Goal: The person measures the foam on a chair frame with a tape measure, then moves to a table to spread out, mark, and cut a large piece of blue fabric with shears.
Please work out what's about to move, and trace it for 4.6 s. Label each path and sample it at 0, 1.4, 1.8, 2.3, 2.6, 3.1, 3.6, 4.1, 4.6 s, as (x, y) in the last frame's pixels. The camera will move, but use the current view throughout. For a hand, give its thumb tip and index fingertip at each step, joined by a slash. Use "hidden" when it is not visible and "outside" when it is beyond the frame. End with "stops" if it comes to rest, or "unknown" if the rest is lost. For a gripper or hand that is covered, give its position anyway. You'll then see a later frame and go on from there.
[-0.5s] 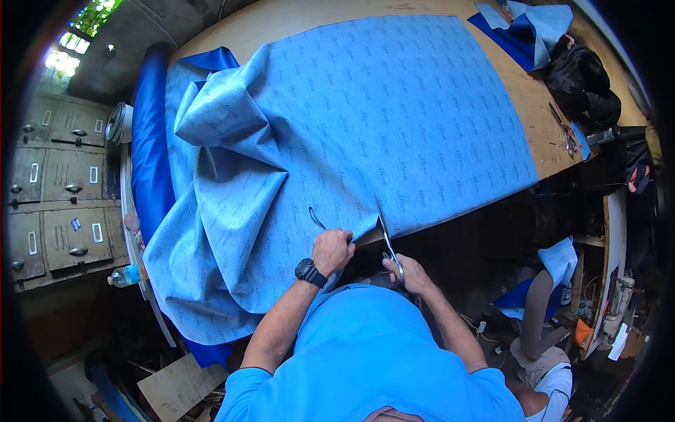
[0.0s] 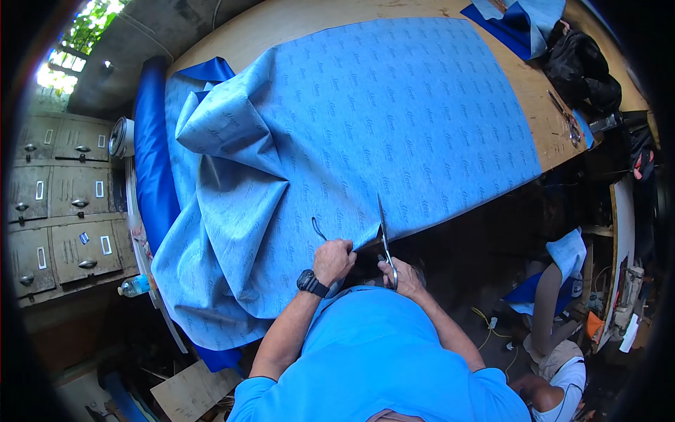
large metal shears: (386, 245) (378, 190) (373, 166) (367, 142) (363, 122) (354, 86) (351, 77) (348, 59) (345, 47)
large blue fabric sheet: (343, 164) (329, 146) (325, 137) (323, 129) (318, 123) (310, 119) stops
yellow tape measure with black strap: (329, 247) (306, 253) (301, 257) (301, 263) (300, 265) (300, 266) (301, 269) stops
left hand: (353, 254)/(348, 253) (325, 262)/(316, 261) (317, 262)/(307, 262) (313, 263)/(304, 264) (313, 265)/(305, 265) (311, 265)/(305, 268) stops
right hand: (380, 263)/(387, 275) (367, 203)/(382, 223) (362, 178)/(376, 198) (356, 150)/(370, 172) (352, 134)/(369, 156) (342, 92)/(359, 113) (340, 83)/(356, 101) (337, 62)/(350, 85) (334, 48)/(346, 69)

